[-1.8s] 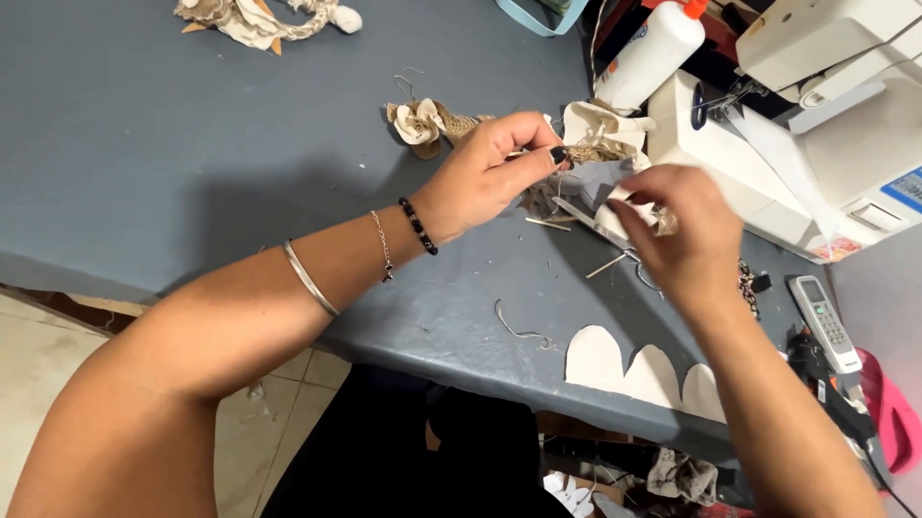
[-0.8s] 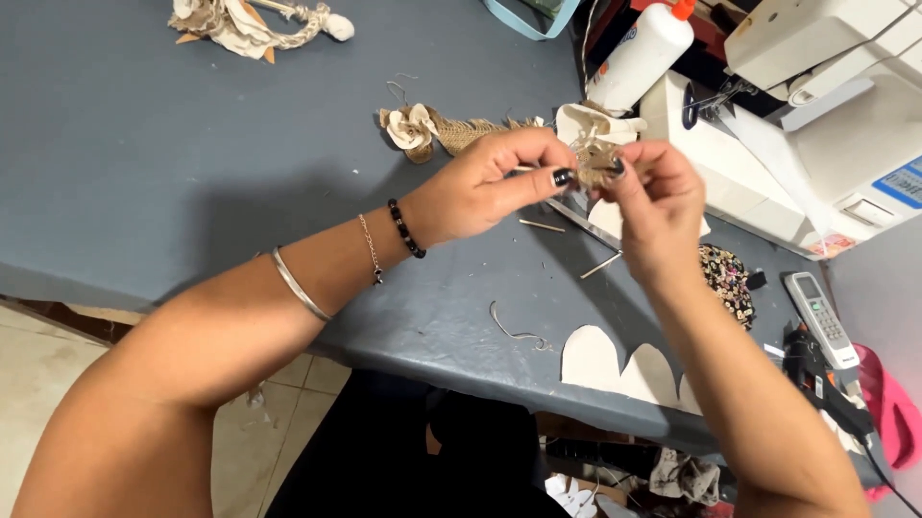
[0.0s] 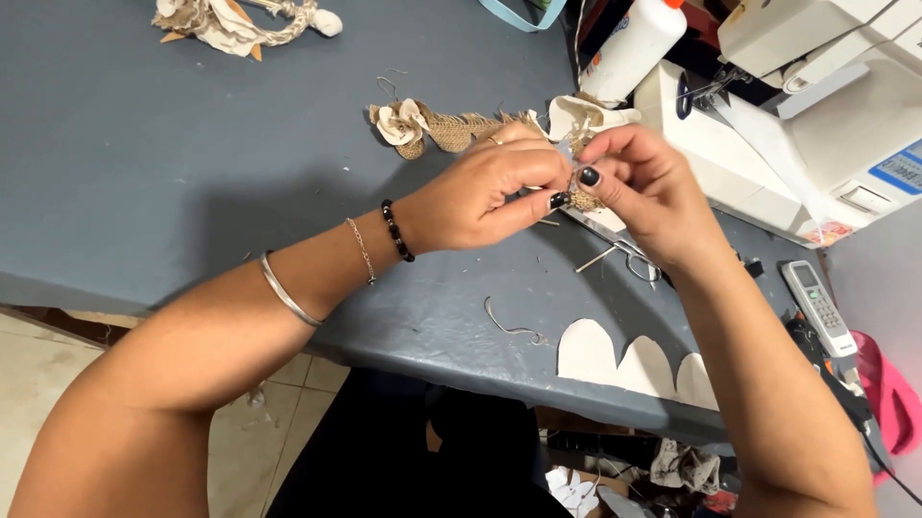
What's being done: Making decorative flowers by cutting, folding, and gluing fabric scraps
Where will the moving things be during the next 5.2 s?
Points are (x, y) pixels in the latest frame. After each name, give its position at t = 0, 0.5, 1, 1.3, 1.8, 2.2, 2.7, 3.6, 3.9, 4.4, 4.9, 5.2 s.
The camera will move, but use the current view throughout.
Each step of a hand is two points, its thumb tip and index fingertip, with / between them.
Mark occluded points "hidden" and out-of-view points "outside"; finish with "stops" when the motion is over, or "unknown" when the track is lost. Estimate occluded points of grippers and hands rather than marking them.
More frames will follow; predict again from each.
small burlap bud on a stick: (581, 197) (580, 182) (563, 180) (562, 180) (558, 195) (552, 211) (543, 218) (575, 211) (570, 192) (548, 242) (574, 189) (564, 207)
left hand: (557, 192)/(544, 205) (553, 179)/(541, 195) (544, 171)/(538, 186) (539, 176)/(535, 182) (544, 196)/(531, 204) (527, 211)/(523, 218) (544, 209)/(534, 207) (546, 209)/(560, 209) (548, 193)/(557, 198) (528, 153)/(539, 160) (546, 186)/(556, 184) (549, 195)/(550, 202)
right hand: (578, 177)/(579, 158) (586, 200)/(570, 179) (552, 204)/(551, 208) (559, 196)/(555, 194) (561, 198)/(564, 186) (548, 217)/(553, 207) (557, 225)/(548, 202) (567, 232)/(594, 179) (563, 218)/(571, 205) (555, 244)/(554, 242) (579, 219)/(595, 169) (566, 216)/(568, 210)

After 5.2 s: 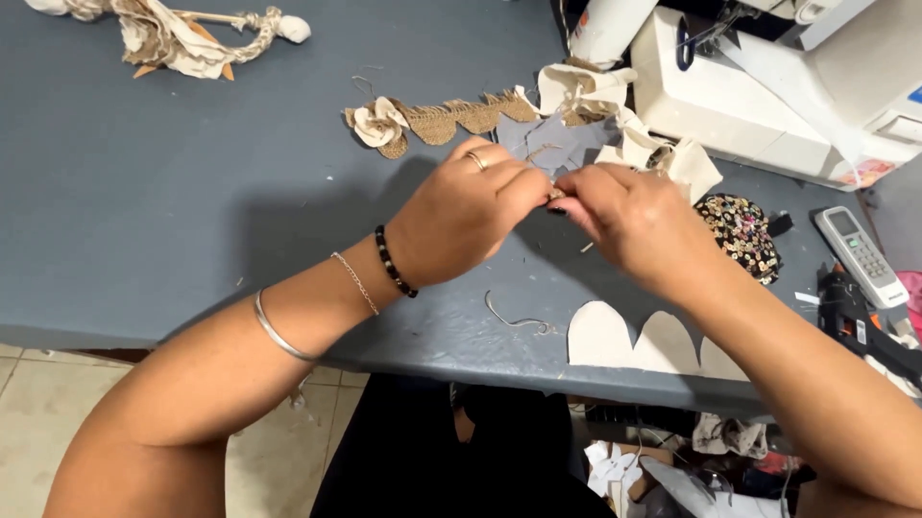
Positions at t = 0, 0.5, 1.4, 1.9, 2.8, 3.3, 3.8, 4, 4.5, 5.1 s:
small burlap bud on a stick: (555, 193) (561, 204) (555, 213) (553, 223) (584, 225) (574, 347) (553, 497) hidden hidden hidden
left hand: (535, 184)/(537, 191) (542, 198)/(543, 201) (539, 211)/(538, 225) (540, 223)/(539, 235) (569, 241)/(565, 236) (563, 381)/(556, 363) outside outside (511, 415)/(519, 404) (557, 425)/(565, 389)
right hand: (559, 201)/(561, 194) (584, 217)/(574, 193) (569, 215)/(568, 206) (565, 226)/(563, 208) (587, 240)/(579, 276) (590, 336)/(573, 342) (563, 478)/(568, 451) outside/(556, 497) (540, 422)/(531, 413) (574, 414)/(557, 421)

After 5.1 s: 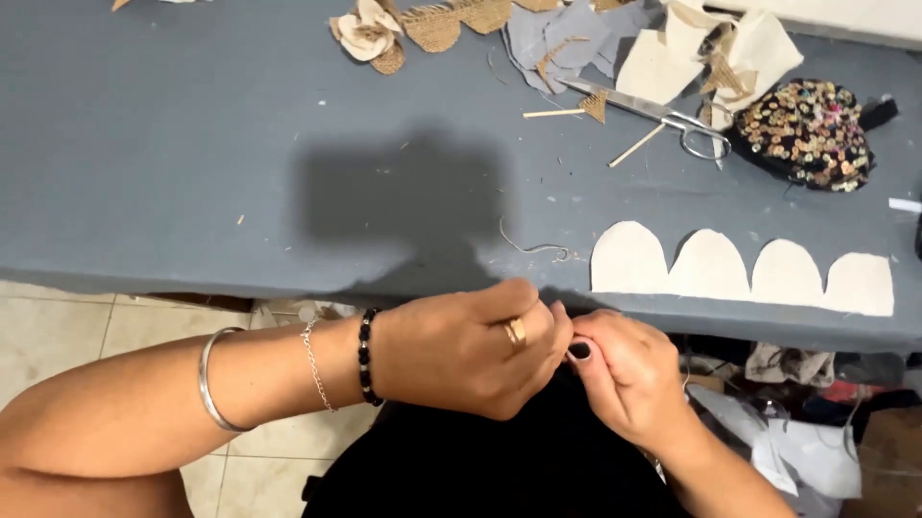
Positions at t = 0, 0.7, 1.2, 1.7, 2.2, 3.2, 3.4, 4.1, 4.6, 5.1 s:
small burlap bud on a stick: hidden (588, 342) (595, 344) (601, 346) (579, 381) (626, 403) (620, 356) (630, 321) (637, 311) (627, 317)
white scalloped fabric petal strip: (742, 275) (742, 275) (742, 275) (742, 275) (742, 275) (742, 275) (742, 275) (676, 275) (676, 292) (666, 297)
left hand: (551, 355)/(565, 317) (557, 337)/(521, 350) (567, 388)/(552, 390) (586, 347)/(592, 338) (569, 385)/(555, 395) (589, 385)/(596, 390) (594, 367)/(605, 374) (611, 352)/(613, 334) (614, 341)/(622, 298) (610, 346)/(618, 324)
right hand: (581, 343)/(567, 350) (593, 355)/(620, 313) (599, 393)/(592, 381) (605, 335)/(594, 375) (581, 375)/(589, 365) (646, 403)/(628, 404) (683, 287)/(662, 255) (674, 263)/(643, 239) (685, 274)/(668, 270) (673, 327)/(648, 299)

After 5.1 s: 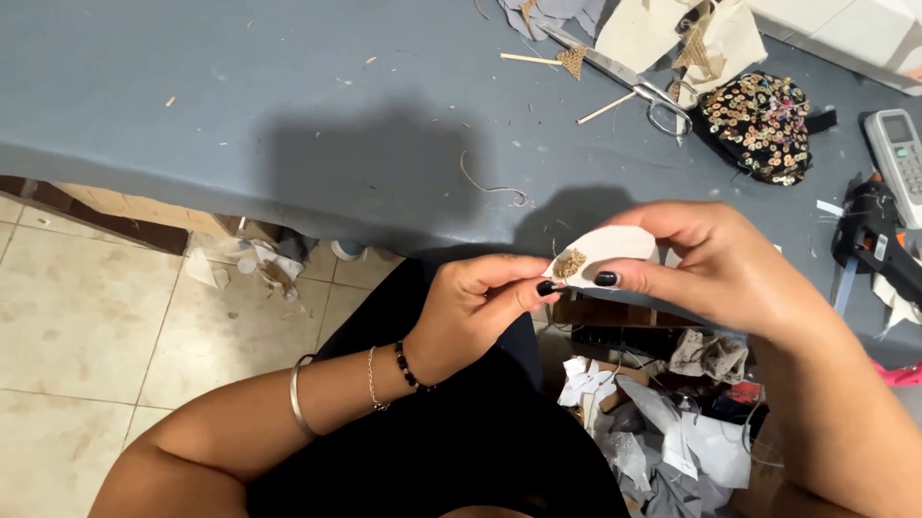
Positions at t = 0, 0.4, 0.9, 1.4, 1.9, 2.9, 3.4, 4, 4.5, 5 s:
small burlap bud on a stick: (569, 265) (566, 270) (563, 267) (555, 274) (553, 276) (566, 280) (556, 273) (565, 305) (573, 337) (540, 333)
white scalloped fabric petal strip: (608, 255) (605, 258) (593, 255) (584, 263) (578, 268) (607, 280) (558, 277) (552, 284) (602, 321) (573, 330)
left hand: (548, 291)/(560, 271) (535, 286)/(544, 272) (533, 284)/(542, 273) (538, 290)/(551, 285) (538, 291)/(538, 308) (536, 286)/(546, 275) (537, 282)/(545, 259) (531, 291)/(543, 282) (545, 340)/(565, 329) (518, 332)/(532, 320)
right hand: (610, 276)/(591, 248) (584, 257)/(577, 262) (586, 277)/(562, 261) (571, 278)/(553, 272) (561, 279)/(547, 272) (579, 261)/(567, 279) (578, 275)/(557, 274) (553, 284)/(555, 281) (610, 352)/(588, 270) (554, 330)/(561, 317)

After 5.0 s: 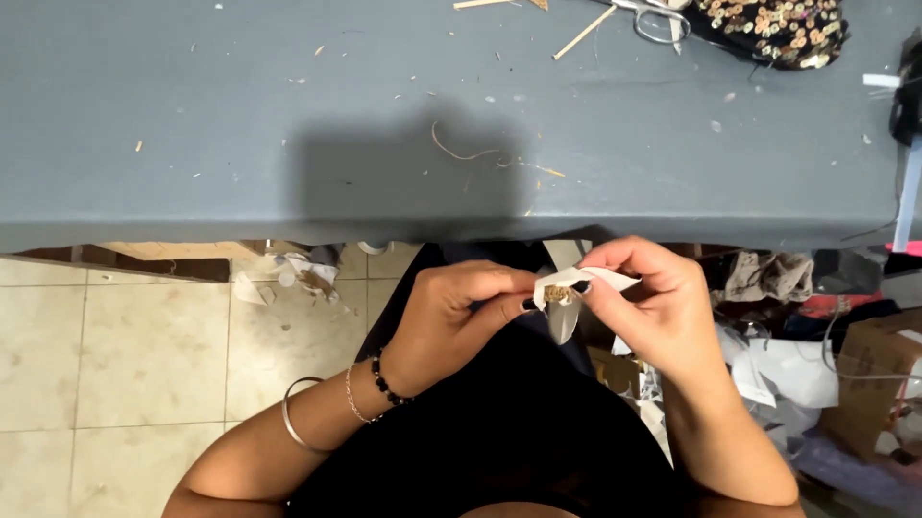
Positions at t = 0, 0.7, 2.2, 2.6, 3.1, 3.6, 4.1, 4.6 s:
white scalloped fabric petal strip: (572, 289) (543, 288) (562, 290) (557, 299) (555, 301) (558, 300) (557, 280) (641, 300)
left hand: (531, 298)/(543, 283) (516, 294)/(525, 279) (521, 297)/(532, 277) (521, 299)/(531, 284) (523, 301)/(529, 293) (529, 302)/(538, 272) (524, 289)/(532, 273) (592, 279)/(607, 274)
right hand: (574, 286)/(579, 272) (565, 297)/(551, 286) (563, 306)/(564, 284) (557, 284)/(557, 300) (539, 312)/(559, 300) (543, 313)/(559, 300) (576, 300)/(571, 277) (592, 355)/(666, 208)

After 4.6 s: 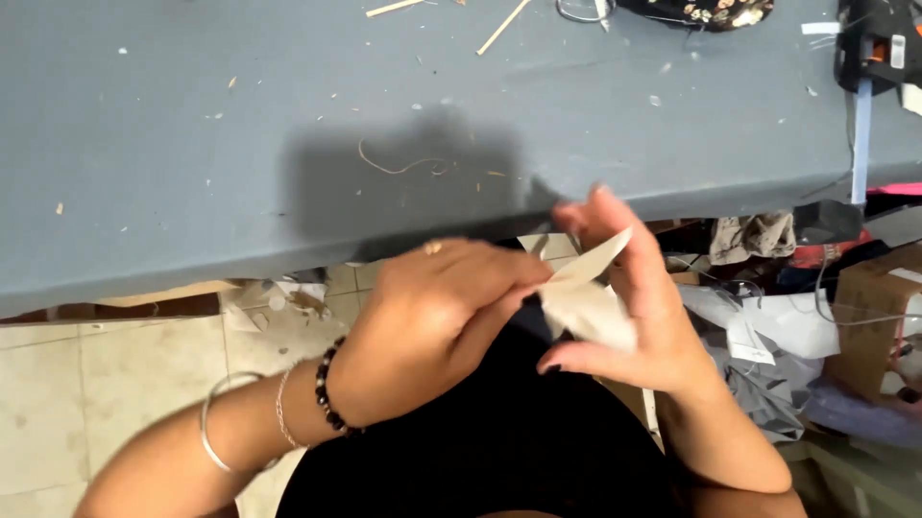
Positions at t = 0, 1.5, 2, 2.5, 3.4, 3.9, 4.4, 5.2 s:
white scalloped fabric petal strip: (585, 299) (701, 128) (867, 65) outside outside outside outside outside
black hot glue gun: (879, 40) outside outside outside outside outside outside outside
left hand: (525, 288)/(543, 279) (643, 127)/(648, 129) (833, 73)/(827, 83) outside outside outside outside outside
right hand: (550, 358)/(602, 200) outside outside outside outside outside outside outside

